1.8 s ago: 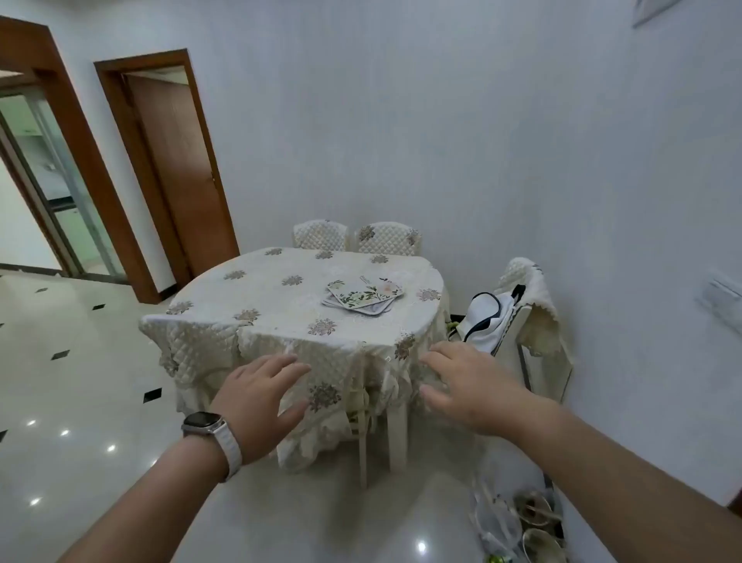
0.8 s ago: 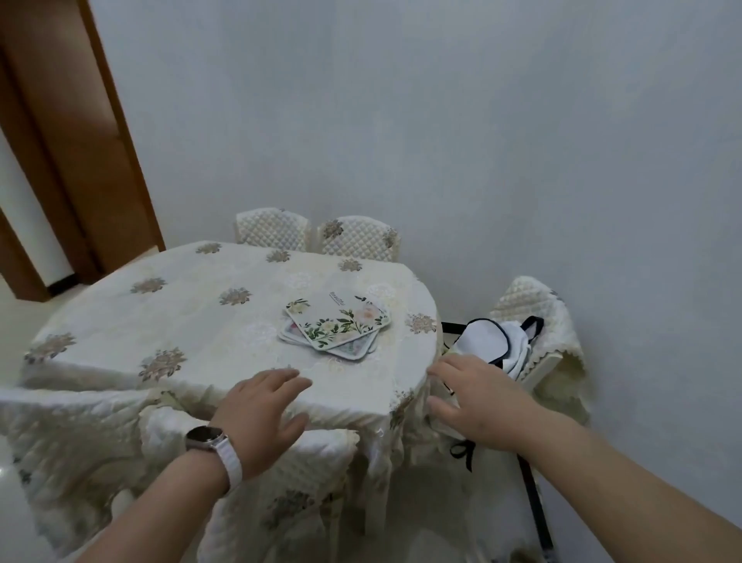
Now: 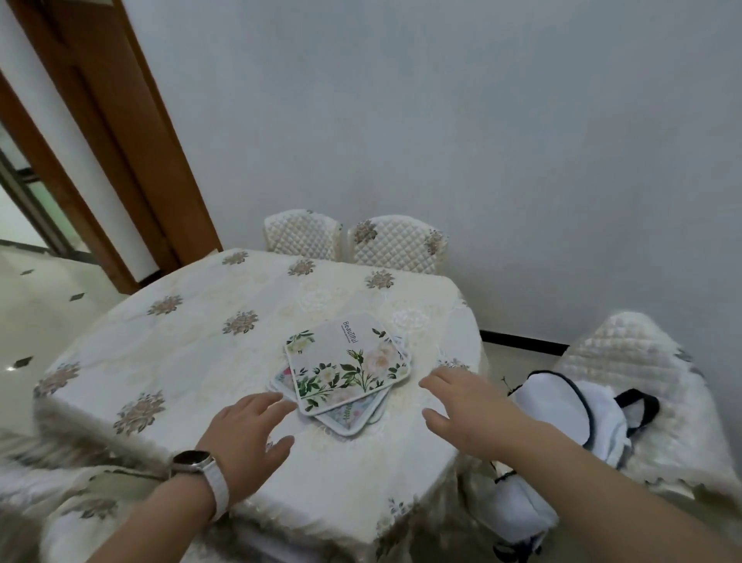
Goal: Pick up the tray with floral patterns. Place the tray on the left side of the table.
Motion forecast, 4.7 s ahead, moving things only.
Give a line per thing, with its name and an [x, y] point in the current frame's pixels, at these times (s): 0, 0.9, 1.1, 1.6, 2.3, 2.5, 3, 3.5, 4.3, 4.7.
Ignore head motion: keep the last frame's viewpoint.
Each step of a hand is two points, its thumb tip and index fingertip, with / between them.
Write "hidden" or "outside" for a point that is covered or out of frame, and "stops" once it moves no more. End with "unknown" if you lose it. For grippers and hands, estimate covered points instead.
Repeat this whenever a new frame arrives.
white floral tray with "Beautiful" lettering: [345, 363] [345, 363] [345, 363] [347, 361] [349, 363] [348, 361] [329, 363] [250, 414] outside outside
left hand: [289, 439]/[290, 412] [315, 373]/[315, 361] [313, 374]/[311, 365] [309, 394]/[300, 394] [304, 369]/[300, 373] [305, 367]/[303, 368] [286, 375]/[282, 373] [189, 453]/[185, 453] outside outside
right hand: [422, 404]/[419, 380] [395, 360]/[392, 349] [394, 353]/[394, 343] [394, 354]/[399, 353] [384, 339]/[382, 338] [385, 341]/[379, 337] [368, 332]/[360, 328] [295, 362]/[286, 357] outside outside

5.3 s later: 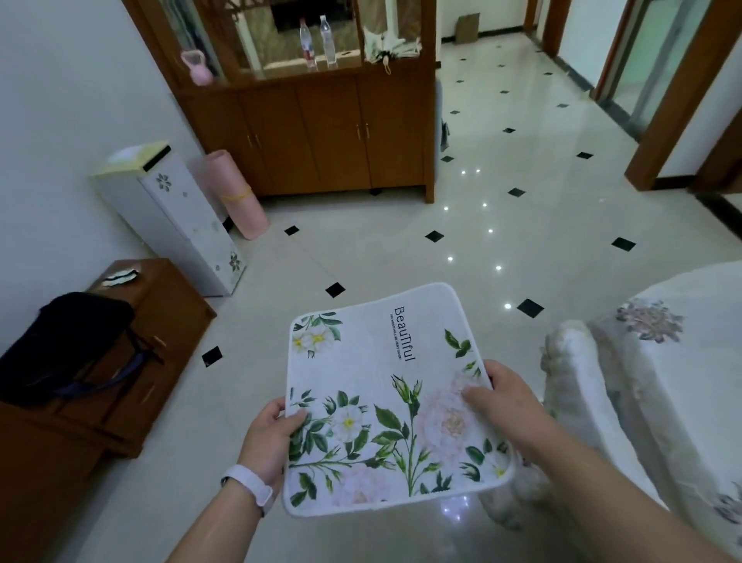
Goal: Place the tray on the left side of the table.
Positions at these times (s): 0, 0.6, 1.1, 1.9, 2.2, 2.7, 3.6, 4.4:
white floral tray with "Beautiful" lettering: [392, 400] [395, 254] [437, 195] [557, 135] [601, 129] [686, 107] outside outside
left hand: [308, 415]/[306, 410] [346, 262]/[347, 261] [396, 196]/[397, 195] [518, 132]/[519, 132] [567, 122]/[569, 122] [662, 95]/[665, 95] outside outside
right hand: [466, 389]/[458, 378] [444, 254]/[438, 247] [477, 202]/[474, 196] [593, 143]/[592, 143] [634, 135]/[633, 134] [711, 114]/[714, 111] outside outside

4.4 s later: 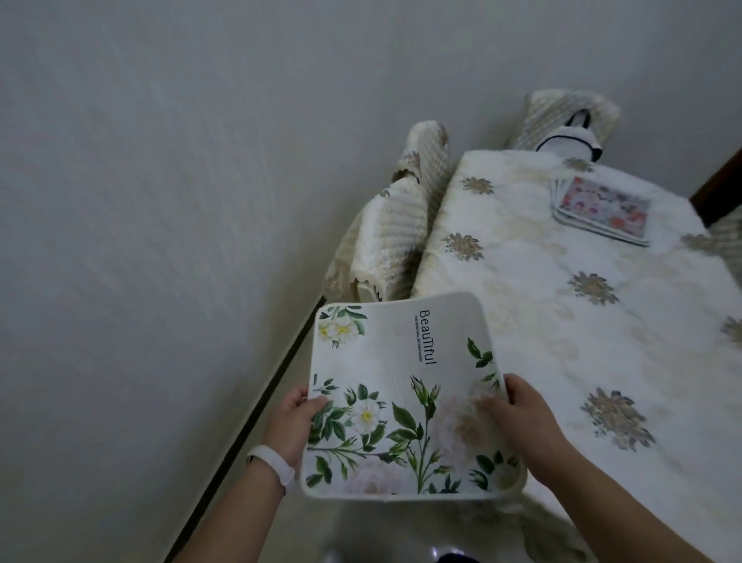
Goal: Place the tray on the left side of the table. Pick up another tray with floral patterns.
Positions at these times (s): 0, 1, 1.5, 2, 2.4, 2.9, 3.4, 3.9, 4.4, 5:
white floral tray with "Beautiful" lettering: [409, 397] [485, 296] [491, 283] [489, 278] stops
left hand: [327, 402]/[329, 395] [428, 274]/[431, 271] [443, 259]/[446, 255] [446, 258]/[449, 256] [440, 286]/[436, 266] [440, 299]/[432, 265] [451, 291]/[439, 267] [519, 259]/[520, 251] [529, 285]/[532, 285] [709, 426]/[708, 419]
right hand: [482, 392]/[481, 394] [548, 309]/[544, 302] [548, 296]/[544, 292] [542, 290]/[540, 288] [534, 322]/[540, 311] [513, 331]/[525, 312] [520, 319]/[528, 311] [589, 282]/[593, 275] [627, 334]/[632, 336] outside

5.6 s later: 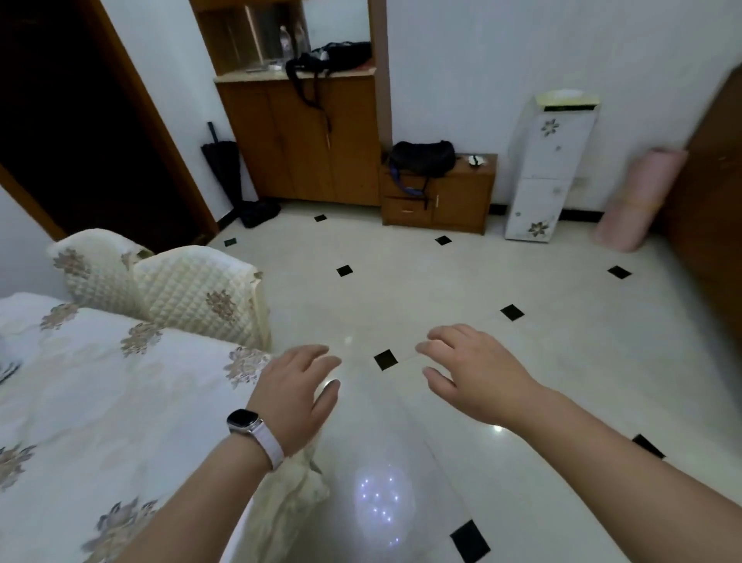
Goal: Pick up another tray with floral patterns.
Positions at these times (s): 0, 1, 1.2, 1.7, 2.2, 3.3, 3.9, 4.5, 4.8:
left hand: [331, 382]/[334, 366] [340, 213]/[341, 213] [332, 202]/[332, 203] [310, 163]/[306, 165] [252, 174]/[248, 178] [126, 172]/[119, 178] [72, 204]/[64, 215] [10, 259]/[2, 278] [10, 291]/outside
right hand: [432, 370]/[429, 362] [379, 197]/[379, 200] [371, 187]/[369, 187] [337, 153]/[333, 155] [276, 157]/[271, 159] [135, 153]/[128, 158] [67, 189]/[60, 197] outside outside

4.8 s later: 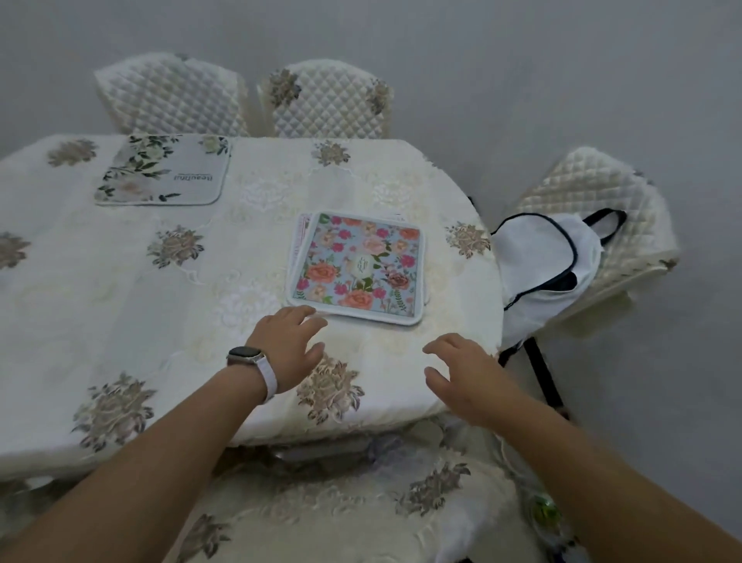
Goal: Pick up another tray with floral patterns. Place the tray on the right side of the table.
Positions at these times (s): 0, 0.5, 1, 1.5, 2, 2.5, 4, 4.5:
blue tray with pink and orange roses: [361, 266] [361, 266] [362, 266] [367, 266] [373, 258] [280, 311] outside outside
left hand: [321, 343]/[323, 319] [340, 301]/[330, 289] [315, 298]/[299, 285] [314, 280]/[304, 275] [321, 286]/[317, 281] [228, 405]/[217, 401] unknown
right hand: [427, 363]/[422, 344] [427, 310]/[424, 297] [420, 286]/[425, 279] [422, 284]/[421, 277] [442, 263]/[435, 256] [369, 287]/[356, 276] outside outside

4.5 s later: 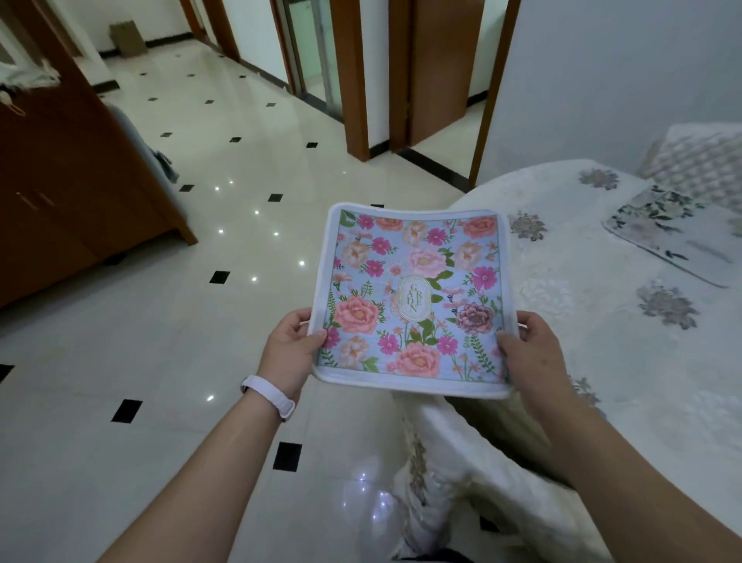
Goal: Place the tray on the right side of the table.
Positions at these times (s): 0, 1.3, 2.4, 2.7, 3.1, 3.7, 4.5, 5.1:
blue tray with pink and orange roses: [414, 298] [560, 330] [562, 350] [563, 349] stops
left hand: [324, 333]/[326, 318] [487, 303]/[493, 296] [477, 349]/[496, 313] [479, 347]/[497, 314] [478, 346]/[493, 316] [484, 328]/[494, 309] [635, 360]/[636, 340] [709, 560]/[717, 523]
right hand: [504, 333]/[502, 321] [619, 386]/[625, 382] [558, 420]/[613, 413] [563, 422]/[616, 410] [563, 421]/[611, 408] [599, 405]/[622, 409] outside outside

